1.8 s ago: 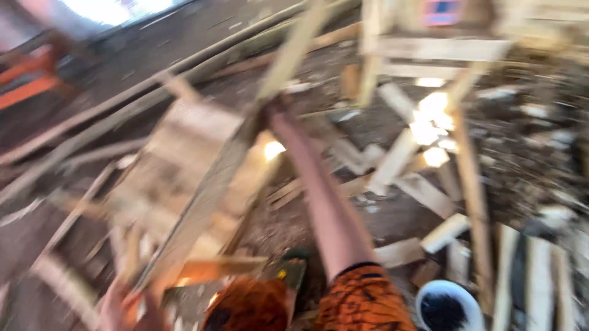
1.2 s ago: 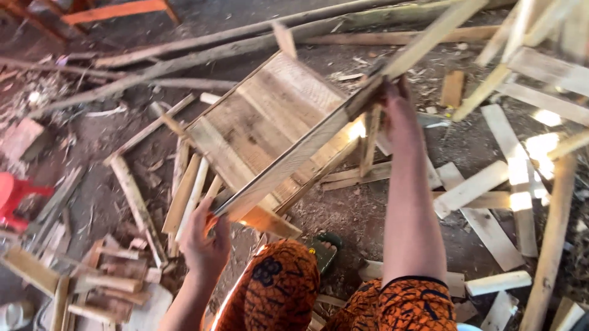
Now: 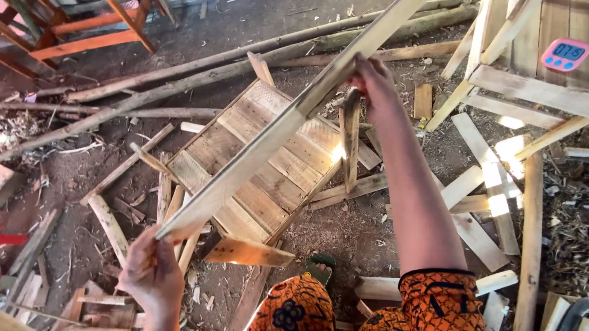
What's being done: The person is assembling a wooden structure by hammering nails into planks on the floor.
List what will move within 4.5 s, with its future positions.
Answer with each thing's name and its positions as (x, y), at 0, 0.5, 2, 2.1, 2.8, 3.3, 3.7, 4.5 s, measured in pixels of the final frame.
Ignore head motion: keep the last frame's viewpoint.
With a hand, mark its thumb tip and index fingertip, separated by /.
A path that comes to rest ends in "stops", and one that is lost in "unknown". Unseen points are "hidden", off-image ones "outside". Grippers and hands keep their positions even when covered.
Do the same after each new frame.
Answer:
long spliced wooden plank: (318, 94) (318, 107) (286, 141) (292, 138) (329, 169) (311, 168) (287, 180) (290, 183)
left hand: (166, 236)/(157, 224) (176, 255)/(170, 240) (188, 290)/(183, 273) (186, 291)/(180, 273) (170, 260)/(175, 249) (160, 275)/(166, 255) (170, 295)/(166, 268) (180, 287)/(167, 271)
right hand: (358, 55)/(355, 59) (358, 78)/(352, 71) (331, 112)/(325, 112) (333, 115)/(326, 114) (369, 155)/(366, 151) (356, 164)/(351, 146) (359, 154)/(349, 144) (365, 156)/(359, 149)

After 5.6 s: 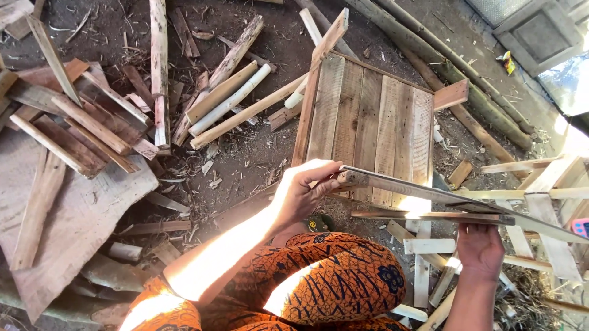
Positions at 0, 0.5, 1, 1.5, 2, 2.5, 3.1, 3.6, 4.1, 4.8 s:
long spliced wooden plank: (465, 202) (471, 201) (474, 207) (517, 242) (517, 266) (513, 263) (513, 248) (529, 263) (451, 187) (490, 153)
left hand: (339, 185)/(346, 166) (337, 179)/(345, 167) (338, 187)/(344, 163) (368, 193)/(393, 185) (384, 212)/(411, 202) (375, 209)/(401, 194) (371, 213)/(393, 198) (515, 254)/(541, 238) (446, 196)/(446, 191) (480, 160)/(511, 147)
right hand: (491, 224)/(488, 215) (499, 219)/(496, 211) (494, 226)/(493, 215) (509, 250)/(514, 244) (519, 281)/(526, 261) (540, 304)/(531, 264) (542, 284)/(532, 246) (533, 284)/(528, 267) (489, 274)/(495, 268) (484, 282)/(484, 268)

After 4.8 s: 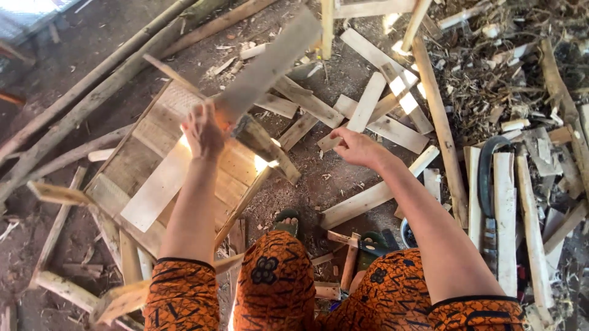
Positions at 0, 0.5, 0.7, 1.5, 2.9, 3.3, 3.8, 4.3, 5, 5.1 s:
long spliced wooden plank: (221, 118) (277, 109) (313, 121) (318, 126) (360, 204) (364, 205) (359, 203) (366, 199) (373, 213) (372, 211)
left hand: (231, 122)/(214, 103) (274, 125)/(261, 89) (282, 147)/(273, 102) (279, 148)/(277, 140) (343, 205)/(338, 196) (340, 222)/(338, 212) (345, 221)/(348, 192) (351, 210)/(356, 186) (356, 228)/(359, 208) (359, 228)/(359, 202)
right hand: (336, 148)/(331, 138) (330, 104)/(314, 96) (359, 110)/(331, 111) (325, 132)/(316, 99) (450, 242)/(447, 239) (441, 244)/(441, 241) (451, 248)/(451, 240) (446, 255)/(448, 250) (447, 255)/(451, 245) (446, 258)/(451, 251)

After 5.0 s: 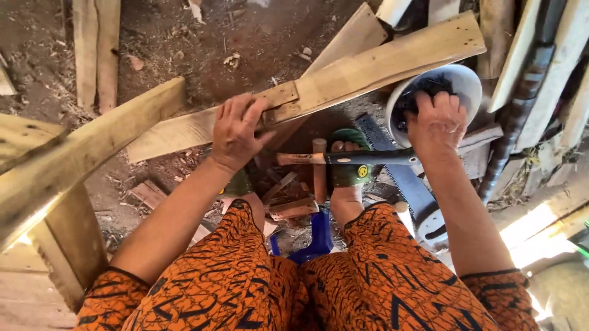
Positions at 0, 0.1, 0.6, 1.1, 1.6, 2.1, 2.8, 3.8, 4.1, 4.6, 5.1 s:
long spliced wooden plank: (294, 97) (293, 94) (299, 86) (275, 78) (285, 70) (287, 70) (281, 75) stops
left hand: (274, 129)/(266, 103) (278, 130)/(264, 92) (267, 112)/(270, 85) (246, 86)/(252, 63) (258, 83)/(255, 61) (266, 82)/(260, 61) (248, 79)/(250, 59) (232, 80)/(233, 65) (229, 80)/(231, 64) (226, 80)/(228, 69) (224, 82)/(226, 69)
right hand: (410, 113)/(417, 100) (408, 117)/(416, 107) (405, 119)/(415, 113) (410, 120)/(412, 108) (437, 109)/(434, 104) (413, 103)/(418, 98) (433, 104)/(437, 95) (406, 133)/(413, 117) (414, 111)/(411, 105) (433, 108)/(423, 103) (432, 112)/(424, 105)

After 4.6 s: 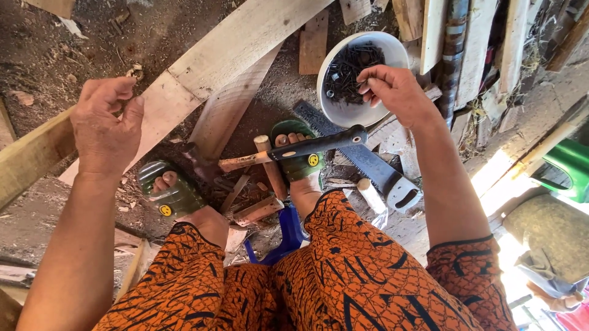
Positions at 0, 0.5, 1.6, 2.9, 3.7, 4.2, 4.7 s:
long spliced wooden plank: (191, 78) (191, 78) (191, 78) outside outside (171, 11) outside
claw hammer with black grip: (273, 155) (273, 155) (273, 163) (310, 136) (345, 143) (330, 119) (323, 122)
left hand: (137, 100)/(134, 87) (135, 103)/(132, 88) (177, 128)/(181, 126) (171, 6)/(177, 7) (187, 29)/(186, 27) outside outside
right hand: (370, 85)/(359, 81) (370, 89)/(360, 83) (275, 158)/(267, 148) (315, 157)/(318, 156) (346, 159)/(338, 142) (325, 144)/(319, 131) (323, 142)/(319, 138)

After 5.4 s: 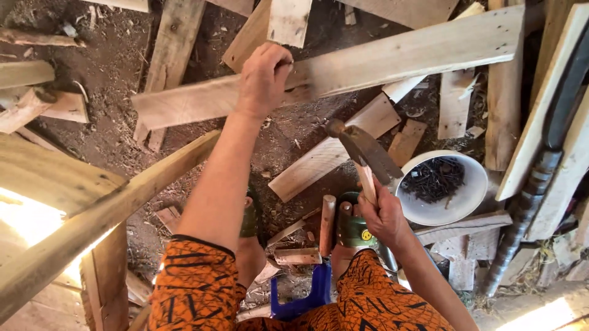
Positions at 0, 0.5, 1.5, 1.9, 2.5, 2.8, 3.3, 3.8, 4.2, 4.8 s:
long spliced wooden plank: (308, 78) (318, 75) (270, 65) (272, 87) (284, 84) (281, 87) (279, 80) (277, 80) (275, 80) (271, 84)
claw hammer with black grip: (368, 179) (441, 189) (416, 187) (410, 181) (352, 145) (339, 141) (331, 138) (322, 143) stops
short pale wooden stick: (410, 83) (424, 83) (464, 46) stops
small dark nail: hidden hidden hidden hidden (253, 79) (272, 97) (269, 91) (267, 94) (268, 94) (267, 99)
left hand: (289, 65)/(289, 66) (407, 119)/(404, 112) (267, 61)/(266, 64) (258, 84)/(262, 80) (253, 80)/(254, 77) (267, 97)/(266, 100) (268, 99)/(267, 101) (270, 102)/(268, 104) stops
right hand: (362, 201)/(361, 186) (433, 218)/(428, 205) (396, 209)/(395, 195) (388, 206)/(389, 187) (351, 175)/(353, 150) (340, 165)/(342, 147) (332, 161)/(331, 142) (326, 160)/(323, 139) stops

